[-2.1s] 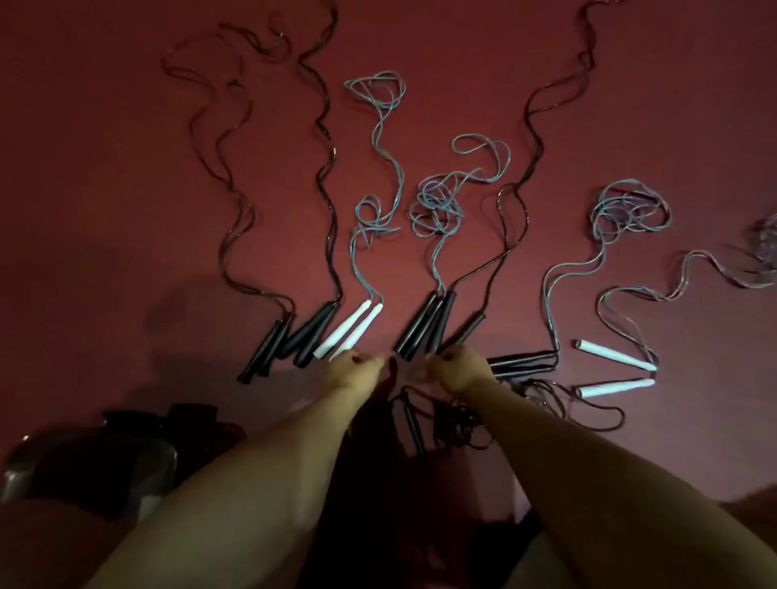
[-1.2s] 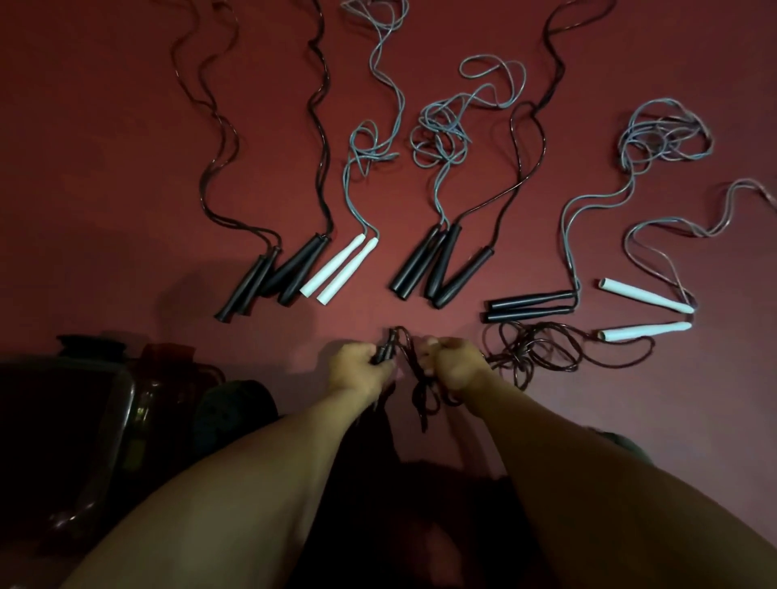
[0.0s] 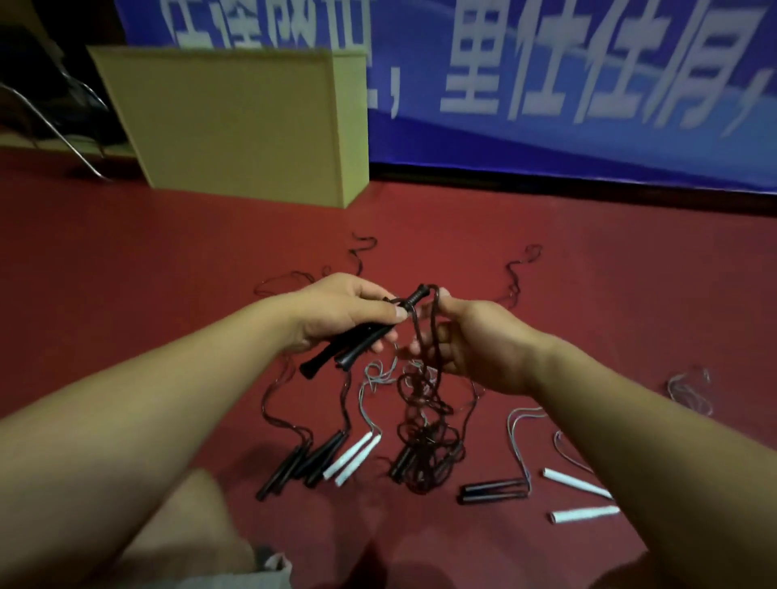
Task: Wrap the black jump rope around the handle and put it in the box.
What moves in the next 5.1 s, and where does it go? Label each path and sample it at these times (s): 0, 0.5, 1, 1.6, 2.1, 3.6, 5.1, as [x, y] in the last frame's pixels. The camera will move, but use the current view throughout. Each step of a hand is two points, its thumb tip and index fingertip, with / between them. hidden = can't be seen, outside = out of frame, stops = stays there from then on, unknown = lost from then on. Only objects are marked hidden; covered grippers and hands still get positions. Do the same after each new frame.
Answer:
black jump rope: [379, 330] [371, 299] [380, 301] [373, 301] [381, 289] [312, 251] [347, 293]
left hand: [402, 318]/[404, 322] [375, 317]/[379, 315] [384, 312]/[392, 314] [351, 300]/[355, 293] [348, 278]/[357, 293] [324, 268]/[323, 276] [351, 314]/[350, 317]
right hand: [437, 291]/[409, 321] [417, 276]/[410, 283] [420, 294]/[406, 290] [430, 299]/[418, 301] [433, 287]/[413, 292] [435, 312]/[431, 318] [428, 319]/[424, 311]

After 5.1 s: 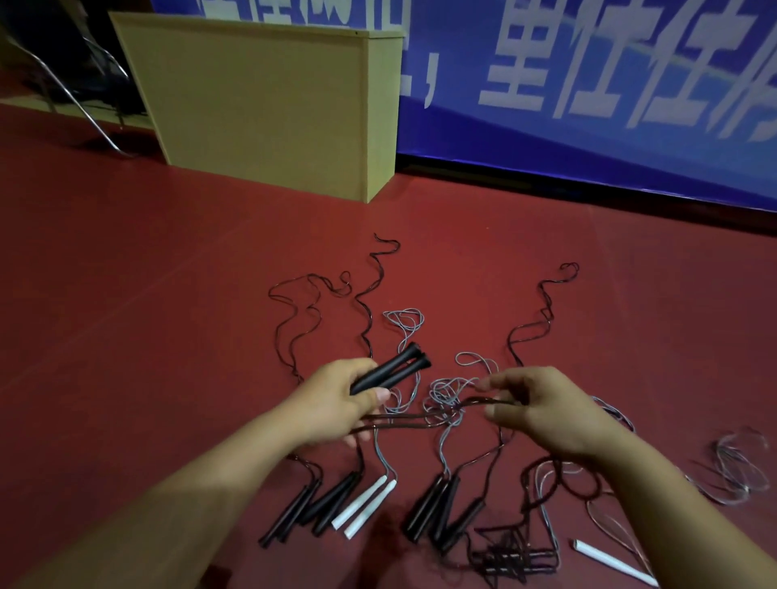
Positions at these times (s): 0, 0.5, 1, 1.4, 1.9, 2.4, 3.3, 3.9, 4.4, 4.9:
black jump rope: [384, 376] [388, 407] [419, 453] [439, 414] [399, 356] [374, 357] [433, 457] [460, 410] [410, 357] [407, 354]
left hand: [384, 392]/[382, 398] [389, 417]/[383, 430] [429, 450]/[429, 480] [437, 434]/[450, 438] [398, 359]/[403, 371] [372, 361]/[378, 364] [422, 474]/[422, 469] [462, 433]/[466, 433] [409, 374]/[415, 381] [406, 367]/[415, 372]
right hand: [479, 413]/[475, 400] [494, 389]/[498, 399] [483, 367]/[487, 377] [469, 407]/[484, 414] [445, 439]/[452, 436] [445, 429]/[453, 437] [467, 394]/[459, 399] [458, 407]/[465, 422] [458, 404]/[449, 411] [452, 407]/[457, 408]

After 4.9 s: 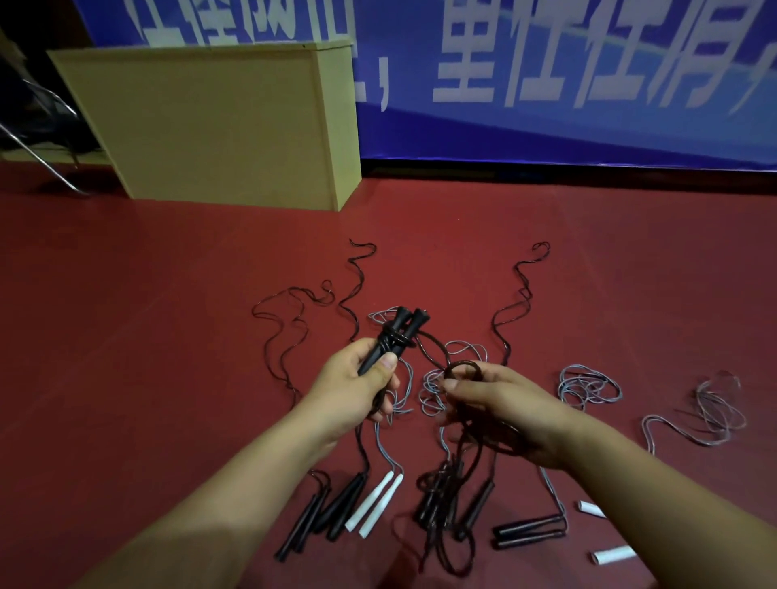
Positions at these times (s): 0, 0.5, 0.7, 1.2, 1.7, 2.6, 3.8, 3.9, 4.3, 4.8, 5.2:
black jump rope: [391, 342] [381, 324] [374, 323] [328, 332] [336, 336] [407, 419] [400, 326] [395, 322] [381, 318] [377, 323] [364, 320]
left hand: [392, 355]/[401, 358] [381, 334]/[393, 343] [373, 329]/[387, 334] [330, 337]/[339, 340] [335, 344]/[342, 347] [392, 426]/[394, 430] [392, 337]/[406, 349] [387, 336]/[401, 348] [373, 331]/[384, 349] [370, 336]/[381, 350] [360, 331]/[371, 345]
right hand: [438, 385]/[444, 386] [456, 370]/[437, 381] [452, 380]/[454, 398] [438, 413]/[471, 428] [475, 390]/[458, 403] [451, 373]/[462, 387] [444, 367]/[469, 391] [443, 362]/[465, 391] [444, 368]/[460, 388] [454, 373]/[445, 400] [441, 376]/[435, 409]

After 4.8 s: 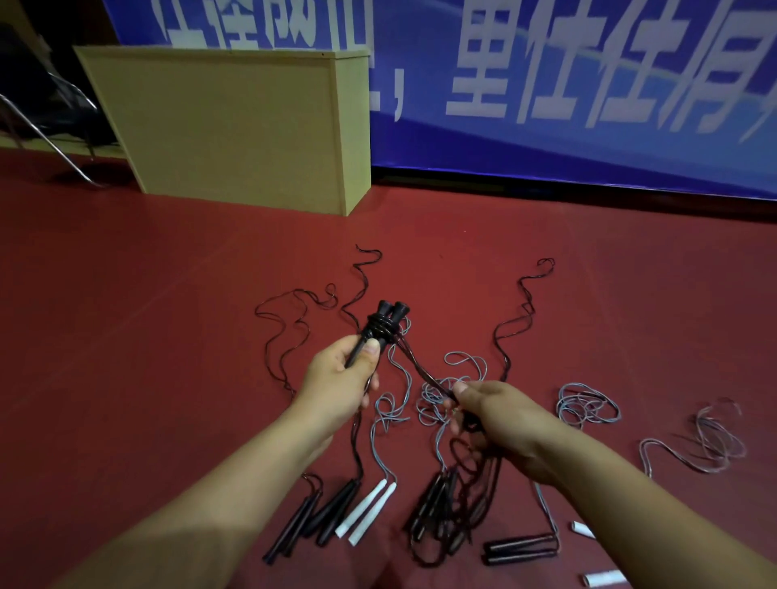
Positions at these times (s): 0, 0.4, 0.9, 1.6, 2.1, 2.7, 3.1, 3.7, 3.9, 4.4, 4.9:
black jump rope: [380, 329] [368, 325] [343, 326] [340, 342] [417, 463] [488, 464] [454, 364] [378, 350] [367, 354] [393, 410] [462, 464]
left hand: [373, 341]/[383, 356] [363, 336]/[373, 351] [337, 335]/[350, 348] [337, 350]/[340, 360] [403, 470]/[406, 458] [456, 480]/[477, 475] [439, 389]/[453, 389] [365, 368]/[362, 370] [357, 370]/[357, 368] [380, 421]/[364, 436] [432, 473]/[425, 470]
right hand: [454, 383]/[443, 410] [440, 385]/[433, 418] [446, 397]/[453, 403] [435, 450]/[441, 467] [451, 385]/[445, 386] [465, 379]/[483, 392] [439, 392]/[468, 420] [428, 432]/[433, 434] [431, 433]/[436, 438] [436, 407]/[427, 399] [463, 365]/[460, 356]

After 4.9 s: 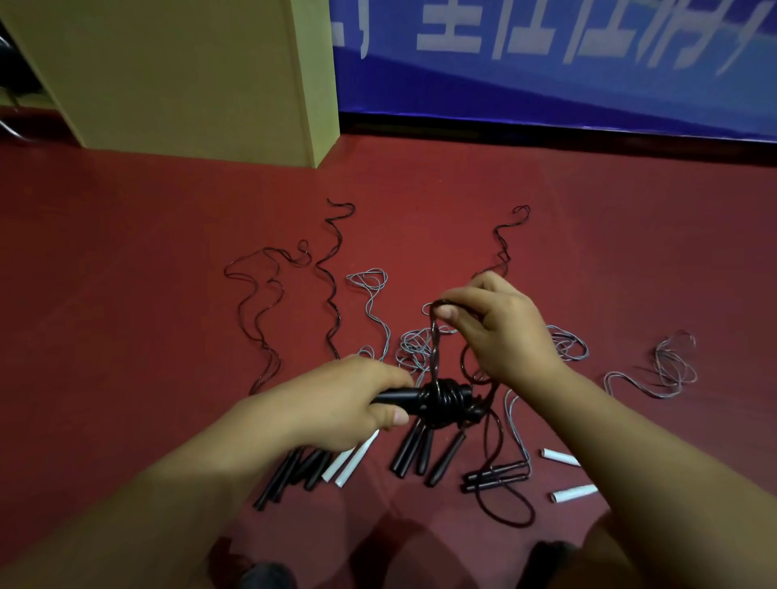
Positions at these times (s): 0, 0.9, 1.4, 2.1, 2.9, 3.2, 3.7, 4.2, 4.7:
black jump rope: [437, 402] [450, 370] [382, 280] [376, 274] [379, 277] [372, 290] [340, 299] [412, 393] [460, 375]
left hand: [408, 413]/[401, 410] [421, 394]/[417, 402] [374, 306]/[374, 322] [366, 300]/[376, 307] [373, 300]/[386, 311] [363, 310]/[376, 315] [329, 318]/[320, 319] [392, 398]/[380, 391] [425, 387]/[425, 393]
right hand: [436, 306]/[433, 298] [431, 335]/[445, 320] [401, 364]/[399, 369] [428, 329]/[430, 354] [397, 339]/[395, 352] [404, 350]/[407, 362] [400, 356]/[421, 377] [432, 321]/[433, 334] [427, 347]/[442, 346]

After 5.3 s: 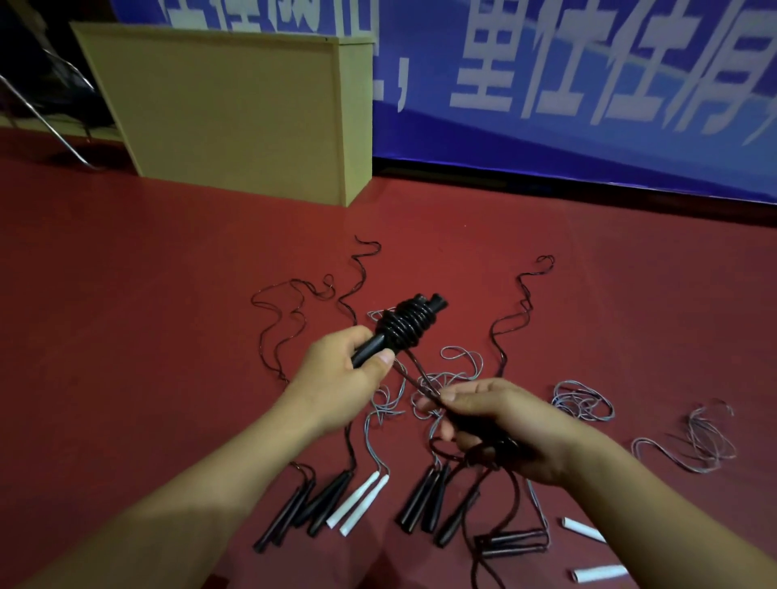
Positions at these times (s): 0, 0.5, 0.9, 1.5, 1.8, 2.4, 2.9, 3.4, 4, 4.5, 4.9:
black jump rope: [401, 328] [386, 325] [366, 341] [411, 424] [440, 482] [437, 336] [382, 327] [386, 327] [384, 340] [409, 383] [427, 454]
left hand: [389, 354]/[373, 370] [375, 344]/[365, 365] [357, 352]/[343, 375] [394, 427]/[380, 419] [415, 480]/[408, 470] [426, 370]/[431, 362] [368, 340]/[372, 363] [371, 342]/[368, 359] [369, 351]/[359, 366] [390, 391]/[372, 389] [407, 433]/[410, 426]
right hand: [437, 402]/[414, 414] [430, 414]/[414, 434] [413, 416]/[427, 435] [437, 385]/[437, 399] [431, 401]/[441, 397] [443, 370]/[450, 398] [411, 448]/[407, 414] [409, 415]/[441, 423] [406, 425]/[435, 435] [420, 405]/[438, 419] [425, 398]/[446, 388]

